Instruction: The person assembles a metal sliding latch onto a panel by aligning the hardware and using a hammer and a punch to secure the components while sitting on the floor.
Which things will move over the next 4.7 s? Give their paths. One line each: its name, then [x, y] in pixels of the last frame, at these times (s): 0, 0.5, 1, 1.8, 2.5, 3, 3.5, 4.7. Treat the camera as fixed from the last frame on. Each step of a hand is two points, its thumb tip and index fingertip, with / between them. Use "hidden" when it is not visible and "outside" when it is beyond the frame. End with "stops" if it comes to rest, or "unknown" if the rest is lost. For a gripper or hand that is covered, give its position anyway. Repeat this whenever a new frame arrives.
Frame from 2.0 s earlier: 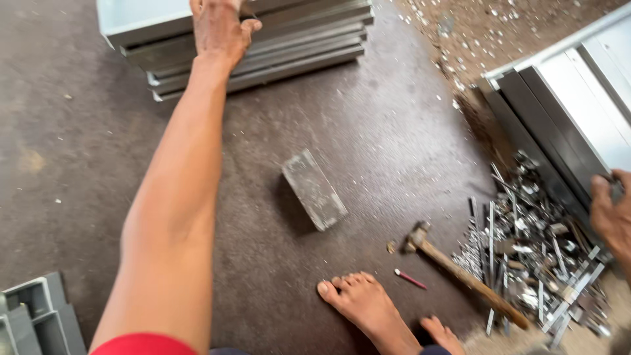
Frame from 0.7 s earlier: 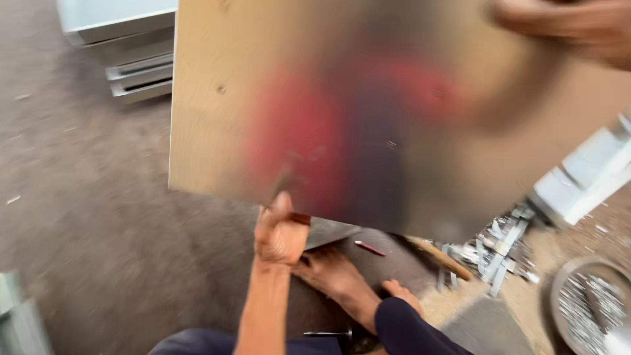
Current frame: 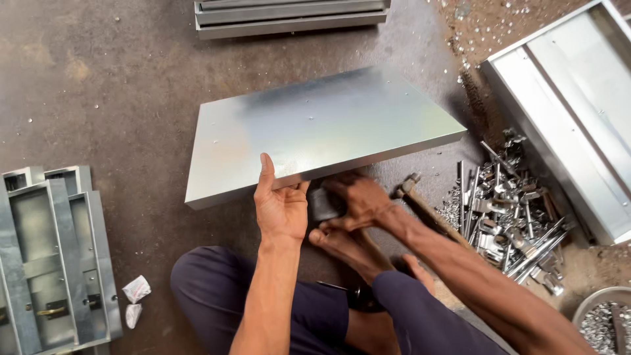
rectangular sheet metal panel: [315, 133] [325, 142] [339, 132] [329, 134] stops
wooden-handled hammer: [434, 217] [434, 217] [434, 217] [434, 217] [434, 217] [443, 207] [471, 241] [489, 290]
small metal guide bracket: hidden hidden hidden hidden [433, 211] [405, 217] [419, 210] hidden
left hand: [263, 155]/[281, 151] [306, 216]/[300, 207] [313, 203]/[311, 202] [486, 226]/[476, 205] [431, 220]/[432, 200] [391, 215]/[382, 211] [417, 214]/[417, 210] [464, 258]/[466, 242]
right hand: [324, 225]/[326, 178] [401, 192]/[406, 186] [459, 198]/[464, 193] [511, 202]/[512, 197] [492, 169]/[494, 174] [441, 223]/[458, 215] [476, 271]/[486, 261] [506, 284]/[510, 275]

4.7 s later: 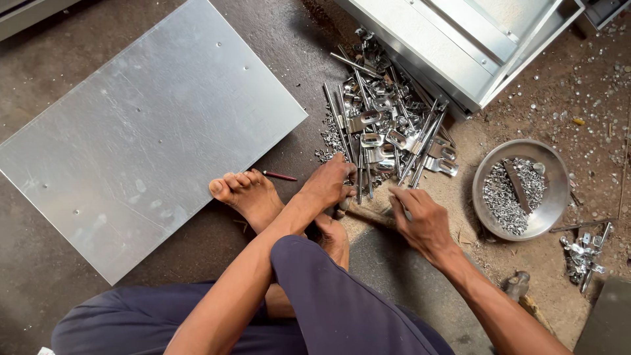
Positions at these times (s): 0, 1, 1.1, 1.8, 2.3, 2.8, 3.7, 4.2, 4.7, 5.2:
rectangular sheet metal panel: [153, 136] [153, 136] [153, 136] [116, 150] [53, 174] stops
sliding latch bolt with hasp: hidden hidden hidden hidden hidden [371, 109] [246, 163] [238, 237] [244, 237] [218, 157]
small metal guide bracket: hidden hidden hidden [145, 207] [145, 207] [148, 200] [202, 198] [216, 259] [221, 255] [176, 178]
small metal guide bracket: hidden hidden [146, 177] [146, 177] [146, 177] [146, 177] [146, 177] [183, 179] [208, 207] [206, 143]
small metal latch staple: hidden hidden [128, 190] [128, 190] [128, 190] [128, 190] [128, 190] [128, 190] [128, 190] [158, 193]
left hand: [355, 195]/[354, 179] [176, 184]/[163, 164] [160, 194]/[131, 176] [76, 201]/[78, 239] [174, 211]/[166, 201] [185, 201]/[167, 188] [178, 196]/[170, 184] [187, 183]/[188, 176] [201, 211]/[197, 190] [174, 184]/[172, 177]
right hand: [392, 205]/[394, 194] [350, 128]/[350, 121] [345, 134]/[345, 125] [297, 147]/[277, 125] [388, 147]/[380, 127] [372, 129]/[374, 119] [263, 172]/[260, 179] [250, 223]/[256, 235] [253, 220]/[266, 234] [239, 170]/[230, 175]

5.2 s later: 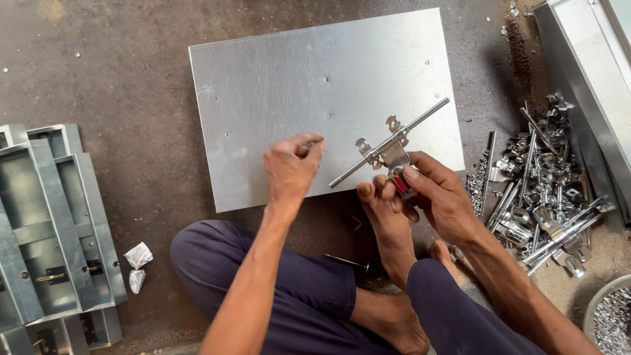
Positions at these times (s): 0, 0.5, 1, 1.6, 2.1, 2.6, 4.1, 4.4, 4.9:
short red pencil: [409, 191] [409, 191] [409, 191] [409, 191] [409, 191] [395, 187] [327, 182] [322, 183] [334, 122]
sliding latch bolt with hasp: [391, 146] [393, 139] [359, 158] [340, 160] [337, 160] [331, 165] stops
small metal guide bracket: [370, 154] [372, 143] [338, 162] [340, 175] [341, 173] [330, 179] [319, 182] stops
small metal guide bracket: [397, 130] [400, 126] [368, 146] [335, 150] [333, 147] [321, 130] [315, 132] stops
small metal latch staple: [307, 147] [331, 152] hidden hidden hidden hidden hidden hidden hidden
left hand: [318, 144]/[315, 136] [327, 162]/[325, 145] [349, 188]/[350, 177] [334, 186]/[332, 172] [336, 148]/[318, 134] [333, 147]/[309, 107] [332, 173]/[318, 115] stops
right hand: [410, 170]/[389, 167] [409, 166]/[393, 159] [372, 180]/[356, 170] [365, 171]/[359, 156] [374, 164]/[351, 153] [398, 184]/[400, 173] [331, 186]/[326, 176] [326, 188]/[320, 178] [341, 123]/[340, 118]

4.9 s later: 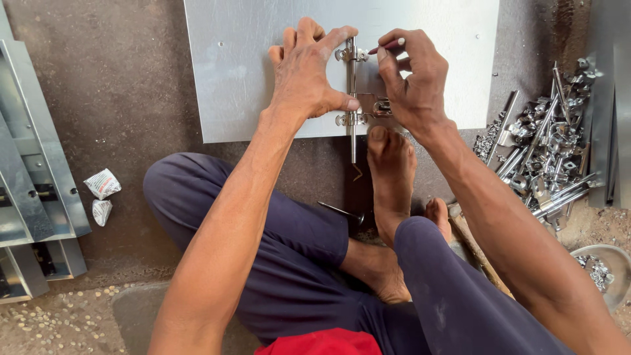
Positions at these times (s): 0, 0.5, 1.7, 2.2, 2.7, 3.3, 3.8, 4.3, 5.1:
short red pencil: [385, 46] [379, 48] [436, 60] [416, 118] [429, 125] [406, 118] [406, 107] [444, 166] [471, 147]
sliding latch bolt with hasp: [356, 102] [356, 102] [357, 106] [353, 105] [359, 101] [353, 98] [353, 100] [364, 97] [330, 164]
small metal guide bracket: [352, 55] [351, 55] [353, 60] [352, 58] [363, 55] [354, 51] [353, 55] [378, 60] hidden
small metal latch staple: hidden hidden hidden hidden [393, 110] [388, 104] [386, 108] [395, 108] [475, 139]
left hand: [355, 114]/[356, 36] [357, 113]/[357, 36] [357, 115]/[354, 35] [350, 104]/[332, 62] [382, 122]/[389, 95] [380, 124]/[384, 98] [375, 119]/[382, 98] [363, 104]/[369, 50] [329, 153]/[328, 148]
right hand: [386, 49]/[385, 43] [374, 51]/[373, 44] [419, 75]/[414, 69] [406, 113]/[393, 116] [424, 124]/[427, 117] [398, 125]/[400, 112] [397, 110]/[399, 99] [440, 178]/[449, 160] [474, 140]/[478, 134]

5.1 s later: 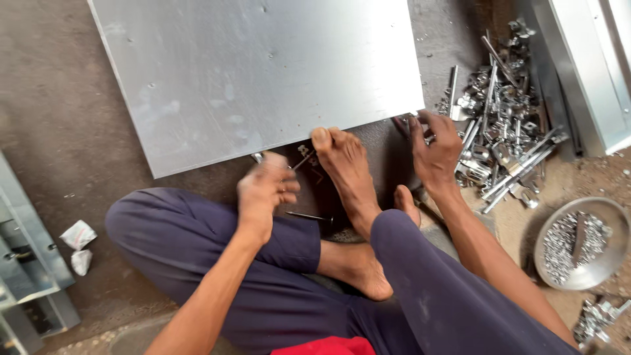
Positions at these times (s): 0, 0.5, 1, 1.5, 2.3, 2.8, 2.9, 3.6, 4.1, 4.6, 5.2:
rectangular sheet metal panel: [261, 47] [307, 56] [313, 57] [306, 47] stops
wooden-handled hammer: [434, 212] [434, 212] [434, 212] [455, 223] [426, 172] [466, 187] [419, 181] [458, 164] [440, 159] [537, 151] [480, 154]
flat-headed metal punch: [310, 217] [310, 217] [310, 217] [311, 216] [316, 116] [317, 115] [322, 113] [337, 105] [329, 83] [356, 83] [359, 86]
sliding latch bolt with hasp: [288, 173] [281, 176] [275, 179] [268, 183] stops
left hand: [278, 161]/[282, 158] [273, 131]/[285, 135] [287, 159]/[291, 149] [301, 219]/[306, 207] [313, 121]/[322, 102] [321, 118]/[323, 106] [321, 115]/[324, 107] [341, 110]/[342, 97] [349, 92]/[350, 82] [361, 93]/[359, 83] [364, 97]/[368, 85]
right hand: [414, 122]/[418, 116] [457, 85]/[453, 99] [446, 104]/[441, 112] [434, 197]/[445, 191] [445, 221]/[444, 189] [457, 212]/[450, 183] [441, 209]/[434, 183] [453, 212]/[453, 181] [441, 204]/[435, 189] [470, 205]/[468, 192] [457, 205]/[455, 186]

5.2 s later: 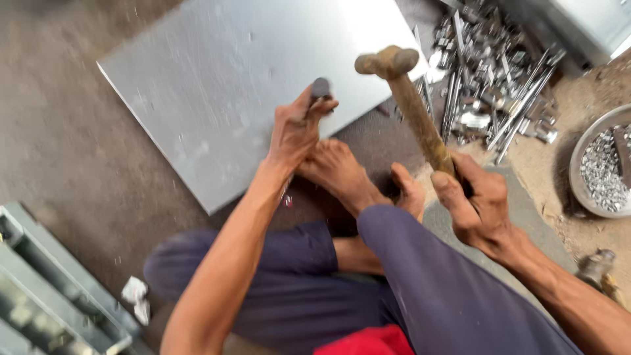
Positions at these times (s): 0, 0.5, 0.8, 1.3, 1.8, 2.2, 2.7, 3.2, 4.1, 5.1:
rectangular sheet metal panel: [264, 71] [264, 71] [264, 71] [244, 97] [222, 113] stops
wooden-handled hammer: [421, 128] [472, 135] [440, 145] [421, 17] [328, 130] [318, 114] [325, 95] [341, 83] [428, 176] [430, 173]
flat-headed metal punch: [318, 97] [327, 108] [325, 107] [148, 182] [211, 98] [230, 102] [246, 101] [257, 93] [265, 211] [320, 219]
sliding latch bolt with hasp: [274, 208] [274, 208] [274, 208] [274, 208] [274, 208] [274, 208] [274, 208] [274, 208] hidden [280, 196]
small metal guide bracket: [273, 205] [273, 205] [273, 205] [273, 205] [273, 205] [273, 205] [273, 205] hidden hidden [291, 174]
left hand: [325, 105]/[325, 93] [328, 115]/[327, 105] [326, 113]/[327, 102] [147, 184]/[148, 176] [219, 100]/[222, 94] [234, 101]/[232, 94] [253, 104]/[248, 98] [263, 98]/[261, 92] [263, 202]/[268, 204] [277, 219]/[265, 200]
right hand: [436, 179]/[433, 160] [444, 178]/[438, 175] [441, 182]/[436, 177] [392, 84]/[413, 70] [349, 166]/[348, 143] [342, 152]/[348, 151] [352, 148]/[353, 144] [364, 147]/[366, 146] [450, 201]/[447, 182] [405, 86]/[408, 77]

